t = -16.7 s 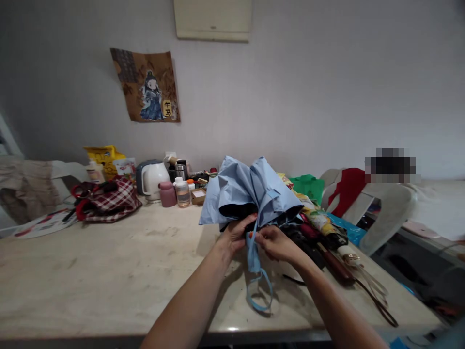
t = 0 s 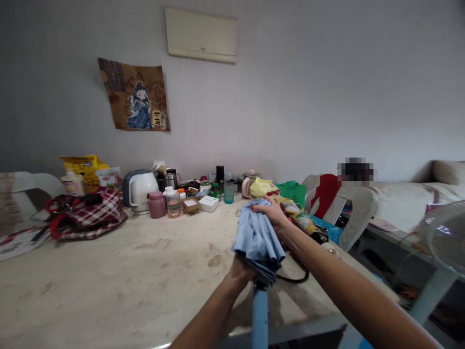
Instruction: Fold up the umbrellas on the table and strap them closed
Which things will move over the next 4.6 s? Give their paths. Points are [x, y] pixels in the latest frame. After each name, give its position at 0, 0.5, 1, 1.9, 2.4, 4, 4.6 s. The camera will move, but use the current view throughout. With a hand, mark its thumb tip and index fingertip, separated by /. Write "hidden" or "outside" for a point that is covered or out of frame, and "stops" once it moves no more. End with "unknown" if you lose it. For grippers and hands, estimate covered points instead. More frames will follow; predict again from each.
light blue folding umbrella: [259, 244] [264, 237] [261, 234] [265, 234] [255, 234] [254, 243] [262, 231]
right hand: [252, 208]/[257, 195] [260, 197]/[267, 193] [254, 203]/[264, 192] [268, 205]/[266, 205] [254, 210]/[256, 207] [269, 246]/[273, 243] [274, 242]/[286, 255]

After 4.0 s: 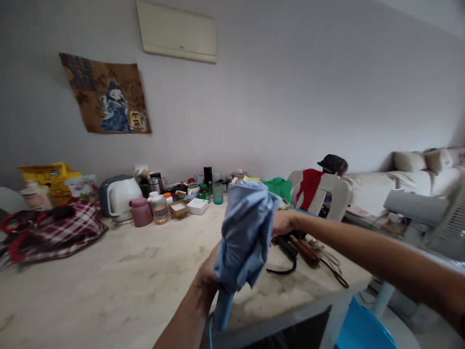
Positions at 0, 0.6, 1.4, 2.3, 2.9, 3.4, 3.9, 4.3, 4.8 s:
light blue folding umbrella: [243, 240] [252, 228] [249, 220] [225, 231] [272, 214] [264, 220] stops
grey camouflage folding umbrella: hidden hidden hidden [264, 226] [264, 226] [264, 226] [264, 226] [258, 224] [227, 206]
left hand: [236, 276]/[243, 257] [260, 251]/[255, 233] [240, 241]/[235, 218] [236, 233]/[230, 230] [261, 250]/[257, 240] [242, 261]/[247, 261] [249, 265]/[254, 267] [238, 255]/[243, 256] [211, 223]/[215, 225]
right hand: [257, 242]/[261, 239] [260, 238]/[272, 248] [248, 234]/[256, 245] [238, 253]/[239, 238] [286, 233]/[280, 222] [275, 257]/[273, 262] [279, 248]/[284, 245] [268, 245]/[270, 244] [235, 244]/[240, 236]

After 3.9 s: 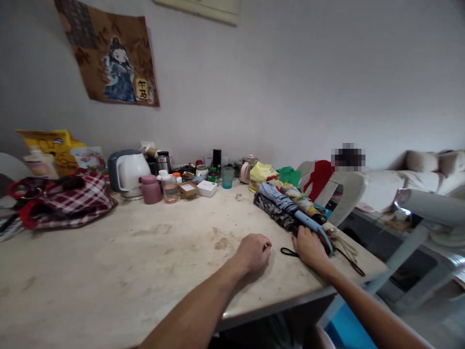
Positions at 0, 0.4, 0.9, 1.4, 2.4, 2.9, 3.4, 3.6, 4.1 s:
light blue folding umbrella: [286, 205] [286, 205] [286, 205] [286, 205] [286, 205] [276, 214] [277, 201] [252, 192] [240, 209]
grey camouflage folding umbrella: [275, 212] [271, 211] [245, 190] [216, 191] hidden hidden [129, 242] stops
left hand: [268, 249]/[272, 252] [256, 239]/[261, 240] [230, 205]/[232, 207] [216, 194]/[215, 209] unknown
right hand: [294, 236]/[299, 233] [284, 232]/[286, 231] [255, 228]/[260, 221] [241, 220]/[243, 215] [250, 262]/[248, 259] [292, 239]/[295, 236] [295, 229]/[293, 229] [278, 235]/[277, 225] [269, 265]/[262, 253]

